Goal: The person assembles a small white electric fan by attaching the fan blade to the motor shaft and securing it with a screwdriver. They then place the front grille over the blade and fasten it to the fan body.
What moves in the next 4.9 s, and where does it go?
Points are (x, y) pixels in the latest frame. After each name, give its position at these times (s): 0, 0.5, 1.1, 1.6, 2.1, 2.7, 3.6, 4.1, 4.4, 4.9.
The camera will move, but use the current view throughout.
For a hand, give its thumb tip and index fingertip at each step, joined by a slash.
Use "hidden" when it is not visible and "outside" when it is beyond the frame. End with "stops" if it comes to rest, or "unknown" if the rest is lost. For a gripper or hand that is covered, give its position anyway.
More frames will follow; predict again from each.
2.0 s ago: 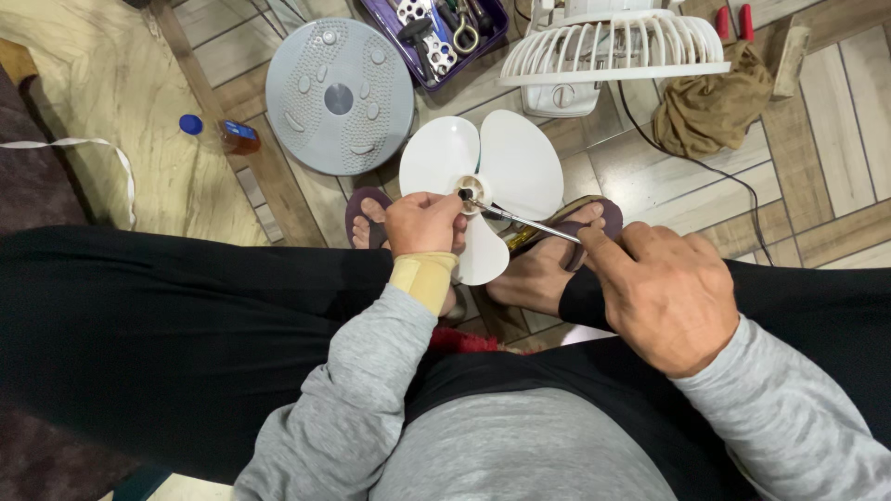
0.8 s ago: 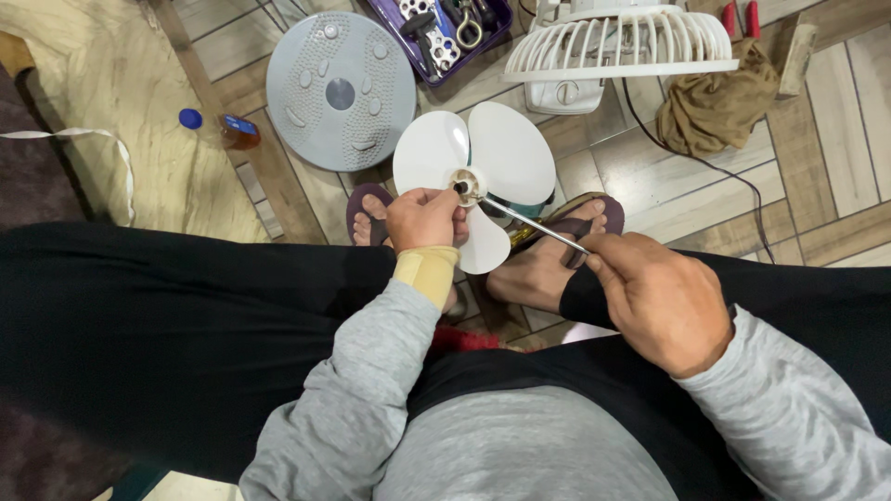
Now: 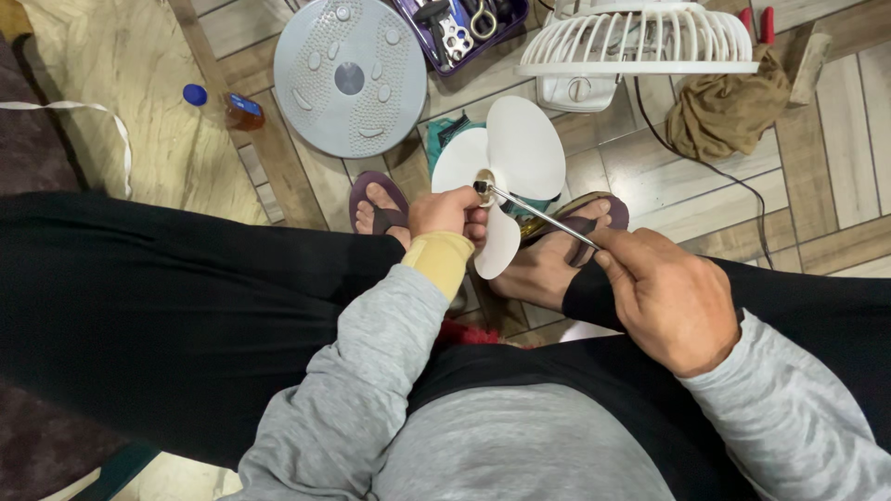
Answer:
white three-blade fan propeller: (490, 182) (488, 184) (489, 184) (488, 183) (488, 182) (486, 182) (489, 183) (493, 183) (488, 179) (470, 175)
green-handled screwdriver: (588, 242) (583, 240) (583, 238) (583, 237) (582, 237) (580, 239) (579, 239) (579, 239) (586, 240) (613, 242)
small metal screw: (493, 189) (488, 187) (488, 186) (487, 186) (487, 186) (484, 191) (483, 189) (480, 188) (485, 183) (517, 173)
left hand: (476, 193)/(479, 201) (476, 194)/(480, 201) (476, 195)/(480, 200) (476, 195)/(480, 199) (476, 194)/(480, 199) (473, 193)/(479, 197) (477, 196)/(481, 202) (482, 193)/(486, 201) (477, 190)/(482, 199) (460, 181)/(458, 189)
right hand: (601, 255)/(594, 234) (596, 251)/(590, 236) (593, 250)/(587, 232) (592, 249)/(589, 231) (592, 249)/(589, 231) (590, 252)/(585, 235) (591, 250)/(583, 234) (591, 248)/(583, 233) (600, 248)/(593, 229) (631, 252)/(621, 233)

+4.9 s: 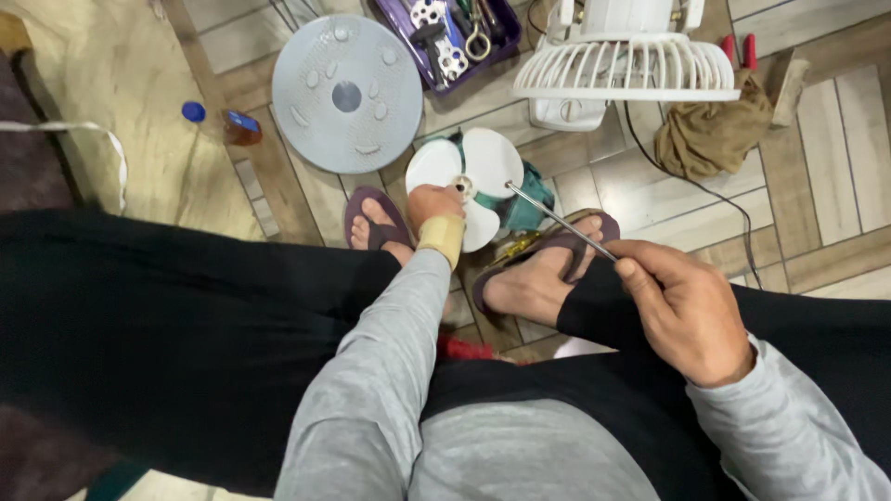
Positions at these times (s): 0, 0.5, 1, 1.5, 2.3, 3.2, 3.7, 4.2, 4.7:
white three-blade fan propeller: (464, 185) (471, 178) (471, 178) (471, 178) (471, 178) (471, 178) (471, 178) (474, 175) (522, 159)
green-handled screwdriver: (603, 252) (602, 247) (625, 234) (623, 229) (624, 235) (619, 230) (621, 228) (617, 233) (613, 246)
small metal screw: (510, 185) (506, 175) (499, 172) (512, 173) (519, 188) (509, 162) (518, 160) (513, 169) (506, 192)
left hand: (453, 191)/(451, 199) (493, 163)/(529, 168) (484, 165)/(488, 153) (496, 172)/(505, 163) (510, 187)/(517, 179) (495, 159)/(511, 150) (440, 176)/(442, 174) (453, 200)/(457, 166) (477, 196)/(462, 172)
right hand: (620, 262)/(611, 243) (627, 262)/(606, 253) (639, 254)/(641, 231) (644, 249)/(643, 227) (650, 257)/(641, 227) (638, 259)/(640, 227) (642, 257)/(644, 224) (637, 260)/(638, 228) (630, 267)/(626, 237)

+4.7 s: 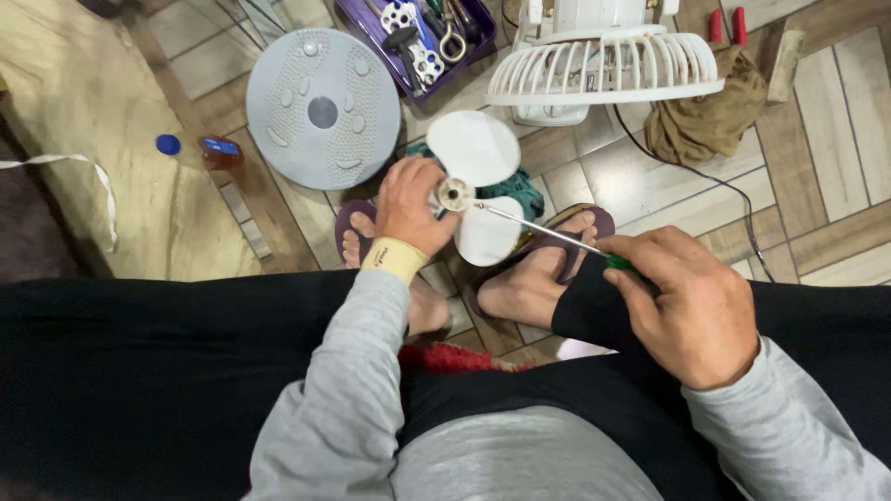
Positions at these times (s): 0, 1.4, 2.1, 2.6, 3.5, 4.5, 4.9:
white three-blade fan propeller: (455, 193) (509, 225) stops
green-handled screwdriver: (593, 250) (627, 258) stops
small metal screw: (480, 205) (494, 232) (498, 229) (499, 233) (499, 232) (502, 225) (504, 224)
left hand: (460, 206)/(443, 182) (473, 242)/(470, 206) (482, 241)/(473, 205) (479, 242)/(472, 204) (479, 242)/(475, 206) (494, 243)/(481, 205) (494, 244)/(479, 202)
right hand: (612, 271)/(605, 240) (655, 279)/(643, 249) (657, 280)/(647, 245) (657, 282)/(644, 249) (656, 282)/(644, 252) (658, 279)/(649, 246) (658, 277)/(650, 247)

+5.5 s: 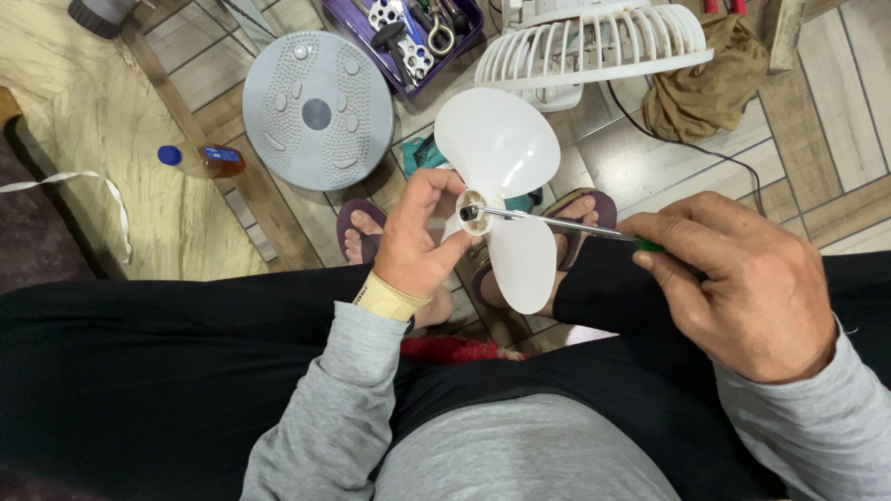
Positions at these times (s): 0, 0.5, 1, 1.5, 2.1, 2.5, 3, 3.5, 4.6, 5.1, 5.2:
white three-blade fan propeller: (479, 209) (479, 208) (448, 193) stops
green-handled screwdriver: (615, 234) (615, 231) (620, 218) (634, 224) (629, 215) (623, 221) (625, 221) (627, 217) (610, 210) (619, 206) (619, 204)
small metal screw: (484, 210) (481, 206) (490, 178) (504, 174) (490, 172) (488, 175) (490, 175) (490, 177) (479, 160) (487, 153) (485, 150)
left hand: (479, 237)/(462, 192) (483, 232)/(464, 191) (449, 202)/(437, 179) (454, 152)/(468, 136) (476, 176)/(487, 161) (476, 172)/(485, 165) (476, 172)/(483, 167) (478, 173)/(485, 168) (467, 164)/(483, 151) (433, 158)/(431, 141) (434, 177)/(427, 157)
right hand: (645, 254)/(637, 223) (645, 254)/(637, 222) (650, 241)/(642, 209) (658, 248)/(654, 214) (656, 243)/(649, 206) (651, 245)/(644, 211) (657, 244)/(647, 209) (654, 239)/(646, 206) (632, 231)/(637, 204) (641, 227)/(648, 201) (644, 226)/(651, 197)

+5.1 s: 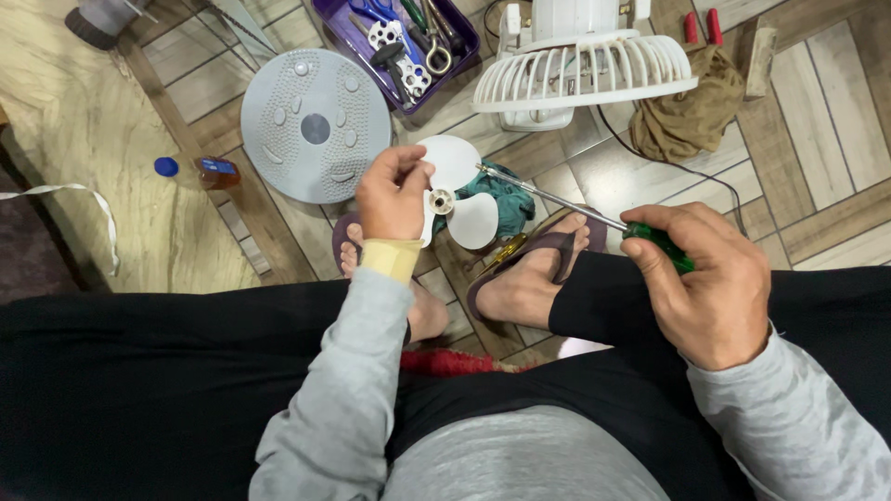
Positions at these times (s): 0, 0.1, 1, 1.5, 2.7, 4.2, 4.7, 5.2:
white three-blade fan propeller: (443, 202) (443, 202) (433, 200) (434, 236) (449, 229) stops
green-handled screwdriver: (607, 220) (606, 218) (604, 235) (642, 218) (596, 216) (598, 214) (598, 216) (594, 225)
small metal screw: (482, 167) (480, 164) (471, 191) (468, 235) (462, 226) stops
left hand: (427, 170)/(425, 153) (428, 189)/(421, 168) (440, 214)/(423, 190) (443, 249)/(430, 199) (461, 247)/(449, 199) (468, 247)/(456, 198) stops
right hand: (628, 241)/(634, 216) (630, 240)/(637, 212) (629, 252)/(633, 226) (680, 231)/(673, 193) (620, 221)/(617, 195) (618, 217)/(615, 191) (621, 215)/(615, 195) (613, 240)/(609, 206)

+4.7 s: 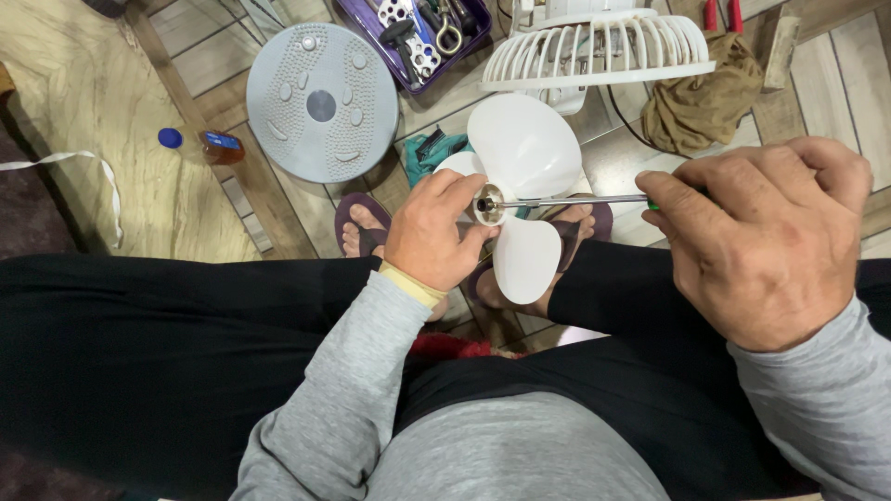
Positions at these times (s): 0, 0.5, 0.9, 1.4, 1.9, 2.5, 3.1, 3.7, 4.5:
white three-blade fan propeller: (493, 202) (491, 203) (491, 206) (487, 200) (488, 202) (485, 200) (481, 198) (480, 198) (474, 205)
green-handled screwdriver: (633, 199) (630, 208) (627, 215) (625, 218) (625, 218) (629, 207) (631, 199) (623, 208) (611, 204)
left hand: (491, 230)/(484, 180) (490, 232)/(483, 183) (492, 232)/(483, 185) (488, 227)/(479, 182) (488, 227)/(479, 184) (484, 223)/(475, 181) (482, 222)/(473, 180) (480, 221)/(470, 178) (459, 226)/(456, 210)
right hand: (657, 199)/(653, 177) (648, 224)/(647, 188) (650, 231)/(650, 196) (656, 235)/(653, 199) (665, 230)/(676, 206) (673, 221)/(682, 196) (684, 203)/(695, 183) (666, 222)/(678, 204) (644, 209)/(639, 185)

